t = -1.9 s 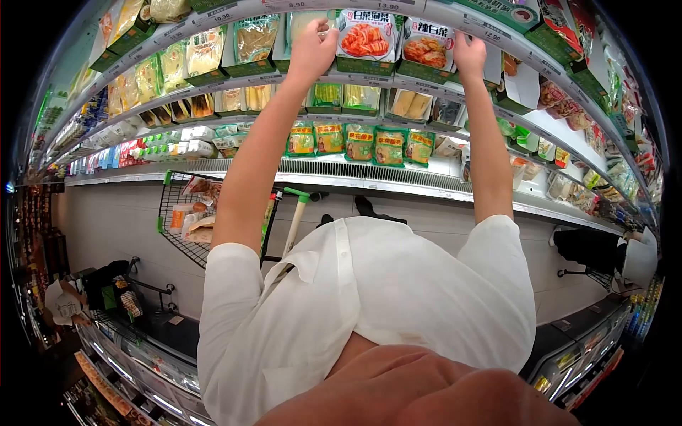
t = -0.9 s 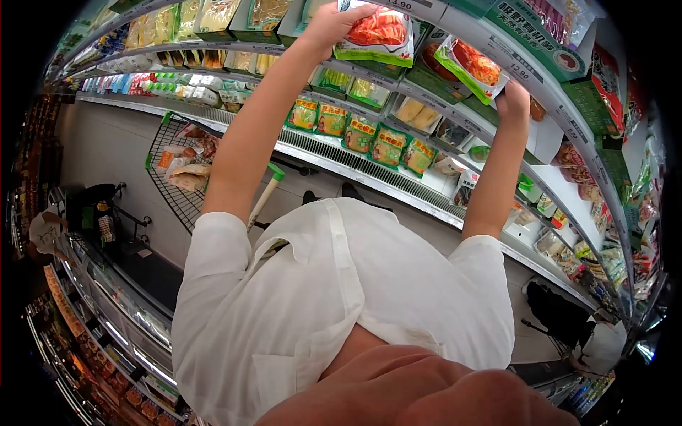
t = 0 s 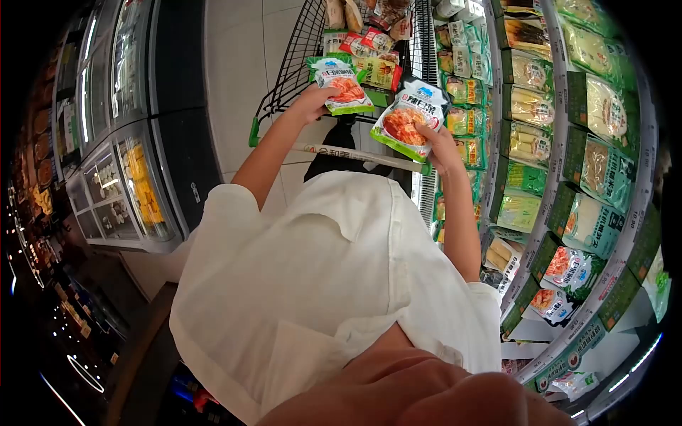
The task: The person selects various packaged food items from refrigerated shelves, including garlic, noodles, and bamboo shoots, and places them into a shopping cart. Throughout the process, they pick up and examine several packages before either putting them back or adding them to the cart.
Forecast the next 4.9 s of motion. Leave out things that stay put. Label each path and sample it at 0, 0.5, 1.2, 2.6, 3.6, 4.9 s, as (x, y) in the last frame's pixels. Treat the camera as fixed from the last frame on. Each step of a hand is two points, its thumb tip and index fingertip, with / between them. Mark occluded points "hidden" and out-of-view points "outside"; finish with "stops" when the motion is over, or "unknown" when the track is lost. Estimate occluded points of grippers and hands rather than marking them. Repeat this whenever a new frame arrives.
black wire shopping cart with green trim: (346, 69) (346, 69) (369, 35) (368, 5) outside outside
white and green kimchi pouch: (340, 84) (324, 58) (327, 7) stops
white and black spicy cabbage pouch: (410, 119) (364, 42) (394, 33) stops
left hand: (339, 89)/(342, 84) (318, 64)/(316, 63) (334, 83)/(332, 60) (319, 61)/(315, 51) (596, 177)/(611, 167) (601, 188)/(609, 157)
right hand: (418, 124)/(414, 120) (369, 70)/(378, 65) (405, 118)/(408, 119) (395, 84)/(402, 95) (592, 235)/(582, 234) (592, 216)/(589, 218)

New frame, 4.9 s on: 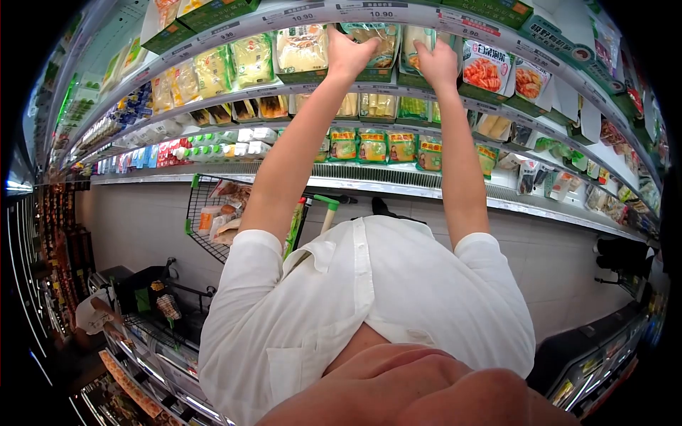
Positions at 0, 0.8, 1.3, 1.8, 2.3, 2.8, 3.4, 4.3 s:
black wire shopping cart with green trim: (229, 218) (229, 218) (229, 218) (229, 218) (231, 242) (222, 234) (216, 228) (204, 225)
teal pouch of brown bamboo shoots: (372, 45) (319, 116) (271, 238) (236, 259) (220, 237) stops
teal pouch of pale bamboo shoot tips: (423, 50) (388, 92) (313, 188) (278, 205) (226, 201) stops
left hand: (379, 41)/(344, 30) (310, 114)/(320, 117) (289, 234)/(291, 227) (256, 250)/(257, 247) (270, 249)/(267, 248) (264, 254)/(269, 252) (238, 244)/(245, 241) (217, 135)/(214, 125)
right hand: (414, 42)/(421, 41) (400, 92)/(388, 92) (313, 206)/(310, 201) (264, 215)/(268, 213) (282, 218)/(279, 210) (285, 227)/(292, 217) (257, 183)/(258, 174) (281, 62)/(318, 28)

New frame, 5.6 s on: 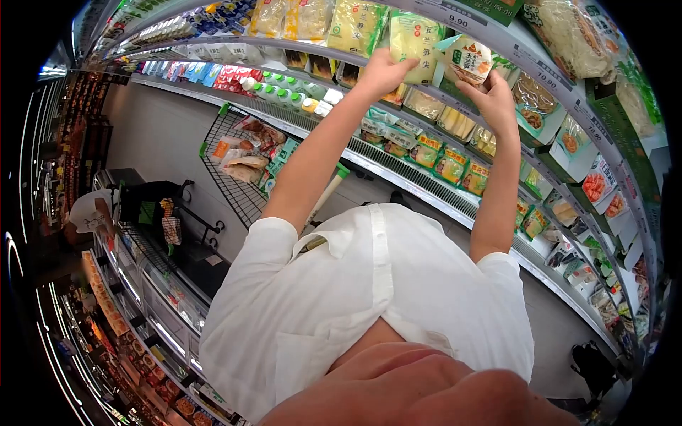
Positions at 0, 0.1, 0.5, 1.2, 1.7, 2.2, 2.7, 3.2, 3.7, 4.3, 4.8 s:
black wire shopping cart with green trim: (254, 162) (254, 162) (254, 162) (254, 162) (254, 162) (254, 162) (254, 162) (247, 187) (245, 173) (228, 168) (213, 160)
green pouch of yellow bamboo shoot tips: (412, 47) (385, 48) (317, 93) (258, 169) (261, 217) (259, 204) (247, 190) (247, 190) hidden hidden hidden
green pouch of white shoots with round label: (467, 60) (469, 60) (460, 62) (292, 147) (277, 197) (272, 185) (258, 189) (231, 175) stops
left hand: (417, 61)/(415, 58) (385, 56)/(389, 57) (305, 102)/(317, 98) (233, 180)/(249, 176) (250, 229)/(255, 222) (251, 209)/(253, 206) (235, 215)/(234, 214) (270, 237)/(265, 231) (268, 231)/(262, 225) (245, 215)/(242, 211) (230, 205)/(228, 202)
right hand: (459, 83)/(472, 78) (465, 81)/(480, 84) (446, 83)/(461, 89) (285, 147)/(287, 142) (276, 202)/(279, 202) (266, 189)/(273, 188) (251, 192)/(258, 186) (285, 187)/(282, 182) (300, 192)/(308, 189) (274, 178)/(286, 175) (257, 169)/(267, 168)

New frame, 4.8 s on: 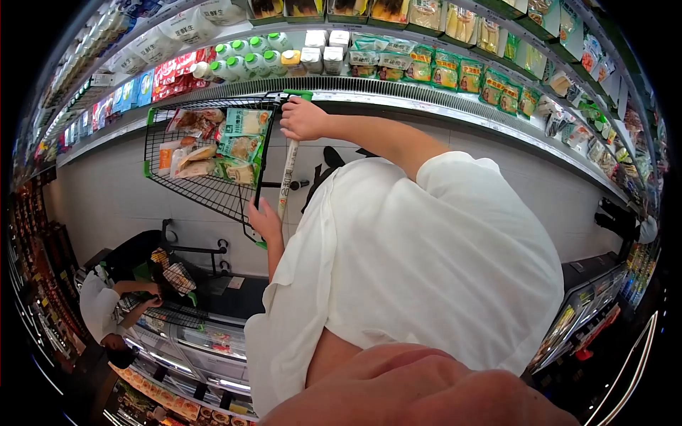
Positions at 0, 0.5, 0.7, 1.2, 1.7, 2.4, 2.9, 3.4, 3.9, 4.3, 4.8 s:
black wire shopping cart with green trim: (218, 152) (209, 157) (210, 156) (212, 151) (237, 152) (299, 155) (325, 158) (347, 163) (358, 155) stops
left hand: (263, 198)/(254, 197) (247, 199)/(238, 197) (248, 196)/(241, 193) (250, 194)/(240, 192) (266, 199)/(255, 198) (336, 204)/(323, 206) (379, 213)/(367, 212) (413, 226)/(400, 223) (539, 99)/(536, 87) (514, 56)/(502, 45) (490, 41)/(480, 33)
right hand: (286, 134)/(296, 128) (274, 142)/(270, 125) (276, 142)/(271, 124) (274, 142)/(273, 125) (297, 142)/(294, 125) (376, 149)/(370, 130) (417, 159)/(410, 135) (504, 141)/(497, 133) (521, 54)/(523, 57) (521, 59)/(524, 65) (530, 62)/(532, 56)

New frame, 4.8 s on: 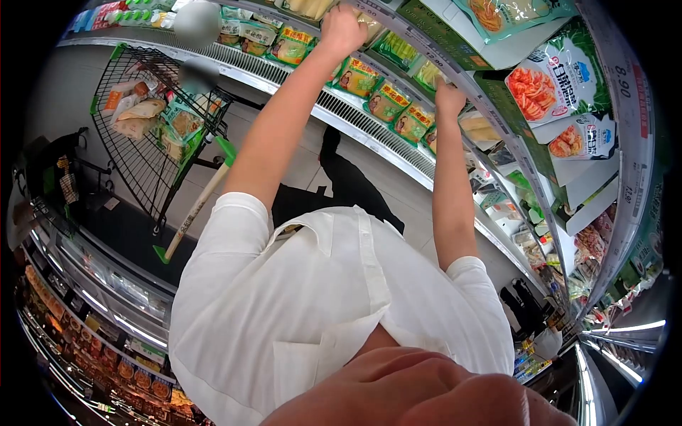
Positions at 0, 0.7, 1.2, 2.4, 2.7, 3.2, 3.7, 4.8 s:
black wire shopping cart with green trim: (160, 126) (160, 126) (160, 126) (160, 126) (159, 147) (137, 143) (126, 125) (140, 122)
clear pouch of light green shoots: (429, 77) (438, 112) (401, 116) (179, 124) (170, 100) stops
clear green pouch of thick bamboo shoots: (362, 26) (361, 27) (336, 20) (168, 144) (170, 135) (161, 125) stops
left hand: (363, 23)/(352, 10) (381, 24)/(357, 0) (336, 25)/(323, 23) (146, 161)/(150, 159) (159, 165)/(157, 159) (160, 180)/(159, 173) (153, 144)/(152, 134) outside
right hand: (433, 73)/(448, 68) (447, 114)/(446, 107) (408, 124)/(402, 114) (162, 145)/(170, 133) (174, 138)/(178, 123) (185, 177)/(187, 168) (174, 152)/(180, 144) (307, 2)/(319, 5)

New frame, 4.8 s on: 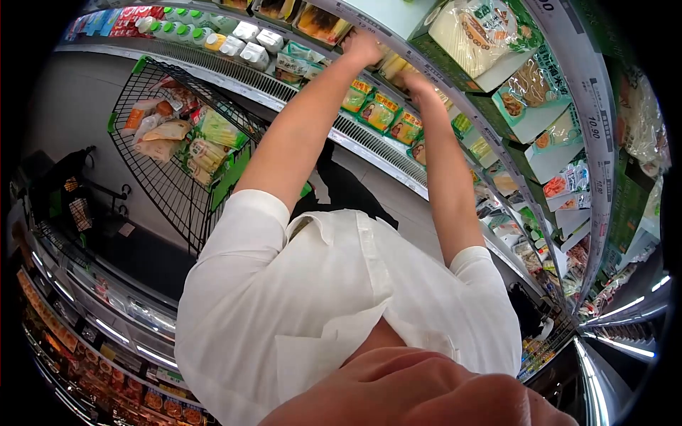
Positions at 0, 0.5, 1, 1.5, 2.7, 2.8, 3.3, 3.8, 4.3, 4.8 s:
black wire shopping cart with green trim: (186, 147) (186, 147) (186, 147) (186, 147) (186, 147) (186, 147) (178, 178) (165, 166) (158, 169) (156, 174)
green pouch of shredded bamboo shoots: (362, 45) (364, 46) (360, 57) (259, 149) (165, 191) (158, 187) (157, 181) stops
green pouch of long yellow bamboo shoots: (397, 70) (397, 71) (415, 90) (311, 129) (182, 162) (175, 155) (154, 140) stops
left hand: (379, 49)/(361, 32) (385, 43)/(377, 33) (358, 54)/(356, 58) (254, 147)/(265, 150) (173, 194)/(175, 186) (167, 189)/(167, 181) (200, 219)/(197, 209) (208, 225)/(209, 218) (195, 214)/(193, 204) (198, 211)/(180, 203)
right hand: (394, 69)/(398, 71) (395, 70)/(408, 70) (429, 90)/(424, 86) (328, 131)/(323, 123) (197, 158)/(204, 148) (189, 149)/(197, 135) (240, 191)/(237, 179) (249, 201)/(255, 193) (228, 180)/(238, 174) (225, 187)/(224, 157)

